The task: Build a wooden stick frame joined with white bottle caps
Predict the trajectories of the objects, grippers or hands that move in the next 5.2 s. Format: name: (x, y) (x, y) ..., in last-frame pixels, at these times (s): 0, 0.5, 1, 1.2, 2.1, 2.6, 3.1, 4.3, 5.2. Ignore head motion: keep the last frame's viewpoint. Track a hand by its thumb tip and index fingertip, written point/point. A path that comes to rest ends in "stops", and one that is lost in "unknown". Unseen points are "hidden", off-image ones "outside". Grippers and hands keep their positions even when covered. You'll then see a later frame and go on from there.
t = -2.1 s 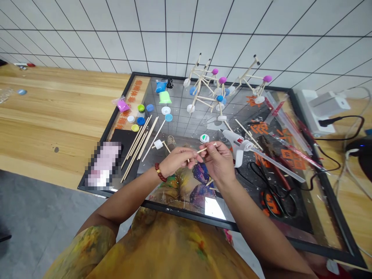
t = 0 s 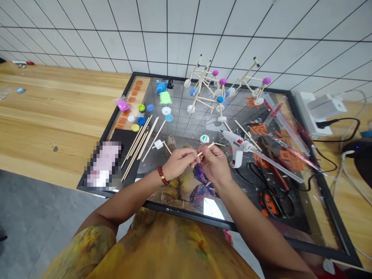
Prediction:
short wooden stick: (203, 150) (197, 151) (194, 157) (194, 156) (193, 154) (197, 155) (195, 156) (196, 156) (202, 151)
left hand: (199, 156)/(199, 164) (192, 152)/(187, 158) (192, 157)/(188, 159) (195, 155)/(191, 163) (192, 156)/(187, 158) (198, 158)/(194, 164) (193, 158)/(185, 163) (193, 155)/(190, 165) (197, 151)/(195, 161)
right hand: (202, 149)/(202, 152) (195, 153)/(192, 156) (195, 156)/(195, 164) (196, 154)/(196, 164) (192, 156)/(193, 159) (198, 152)/(198, 164) (195, 156)/(194, 162) (196, 153)/(198, 161) (200, 150)/(198, 152)

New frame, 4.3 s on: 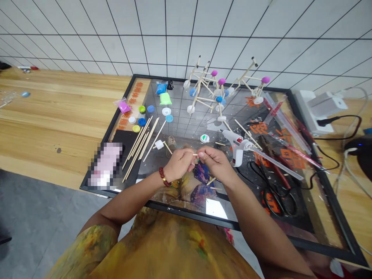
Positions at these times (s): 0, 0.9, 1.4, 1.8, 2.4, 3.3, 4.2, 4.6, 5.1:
short wooden stick: (196, 155) (202, 150) (198, 155) (213, 144) (195, 156) (197, 165) stops
white bottle caps with attached sticks: (159, 144) (159, 144) (159, 144) (159, 144) (161, 141) (177, 143) (196, 149) (196, 151) (193, 149)
left hand: (193, 155)/(190, 164) (198, 150)/(195, 160) (195, 155)/(191, 164) (196, 152)/(196, 162) (163, 138)/(165, 135) (181, 142)/(175, 140) (201, 153)/(195, 145) (200, 152)/(192, 148) (198, 155)/(194, 144)
right hand: (196, 152)/(198, 161) (200, 149)/(198, 152) (197, 154)/(198, 160) (211, 141)/(210, 148) (195, 155)/(194, 158) (196, 152)/(193, 152) (201, 151)/(195, 150) (202, 151)/(195, 151) (197, 149)/(195, 151)

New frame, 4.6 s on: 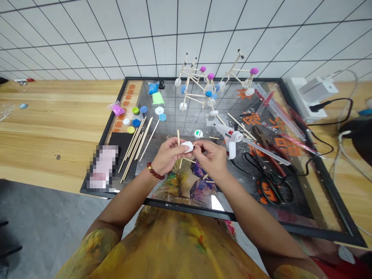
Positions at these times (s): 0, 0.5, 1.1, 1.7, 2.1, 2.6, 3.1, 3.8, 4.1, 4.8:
left hand: (191, 147)/(185, 144) (190, 150)/(186, 140) (191, 153)/(188, 141) (190, 157)/(191, 146) (188, 142)/(183, 143) (192, 141)/(186, 148) (190, 140)/(183, 148) (191, 153)/(185, 146) stops
right hand: (195, 146)/(189, 147) (190, 145)/(189, 147) (193, 143)/(191, 145) (192, 146)/(191, 149) (190, 149)/(187, 150) (192, 149)/(189, 151) (191, 149)/(188, 149) (208, 136)/(207, 143) (197, 142)/(197, 140) (194, 143)/(194, 148)

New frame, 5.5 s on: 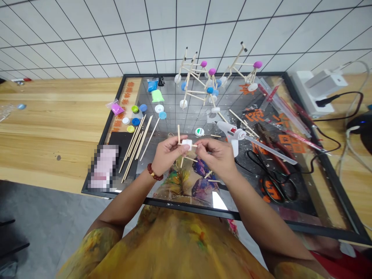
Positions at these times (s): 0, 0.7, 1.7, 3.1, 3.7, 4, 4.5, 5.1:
white bottle caps with attached sticks: (187, 144) (187, 146) (185, 141) (184, 142) (183, 141) (185, 141) (184, 141) (181, 138)
left hand: (191, 146)/(189, 139) (193, 144)/(186, 147) (187, 142)/(183, 139) (188, 140)/(184, 141) (186, 136)/(181, 140) (186, 137)/(184, 141) (185, 135)/(182, 139) (182, 136)/(180, 138)
right hand: (195, 145)/(193, 148) (196, 144)/(191, 146) (184, 149)/(187, 153) (188, 150)/(186, 152) (186, 151)/(186, 147) (187, 146)/(190, 148) (186, 149)/(186, 146) (192, 144)/(197, 157)

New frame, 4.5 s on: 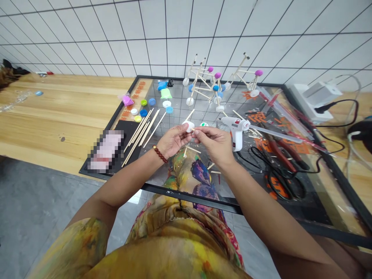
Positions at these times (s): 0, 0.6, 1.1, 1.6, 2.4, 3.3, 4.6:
short wooden stick: (194, 150) (194, 150) (194, 150) (194, 150) (193, 148) (195, 132) (195, 138)
white bottle caps with attached sticks: (189, 126) (187, 124) (188, 125) (192, 130) (174, 116) hidden hidden
left hand: (191, 122)/(188, 126) (188, 123)/(186, 124) (194, 125)/(185, 127) (196, 129)/(191, 130) (180, 117)/(174, 117) (190, 132)/(193, 127) (195, 134)/(192, 136)
right hand: (192, 130)/(192, 131) (198, 128)/(201, 143) (193, 131)/(191, 133) (194, 133)/(196, 138) (195, 147)/(197, 147) (193, 136)/(190, 136) (192, 140)/(192, 142)

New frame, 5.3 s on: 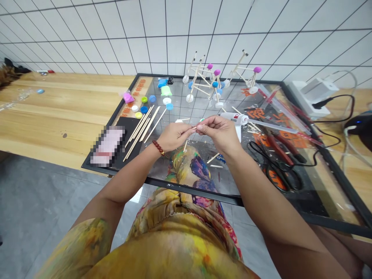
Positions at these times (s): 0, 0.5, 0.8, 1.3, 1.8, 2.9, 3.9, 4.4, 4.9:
left hand: (197, 131)/(193, 136) (194, 131)/(194, 132) (193, 123)/(189, 136) (195, 124)/(192, 135) (193, 127)/(190, 136) (192, 125)/(189, 134) (190, 125)/(190, 130) (194, 123)/(191, 133) (193, 130)/(191, 137)
right hand: (194, 126)/(201, 125) (200, 120)/(204, 119) (201, 118)/(199, 120) (203, 119)/(203, 121) (197, 123)/(198, 121) (198, 123)/(200, 122) (202, 115)/(202, 130) (197, 123)/(196, 130) (196, 122)/(197, 130)

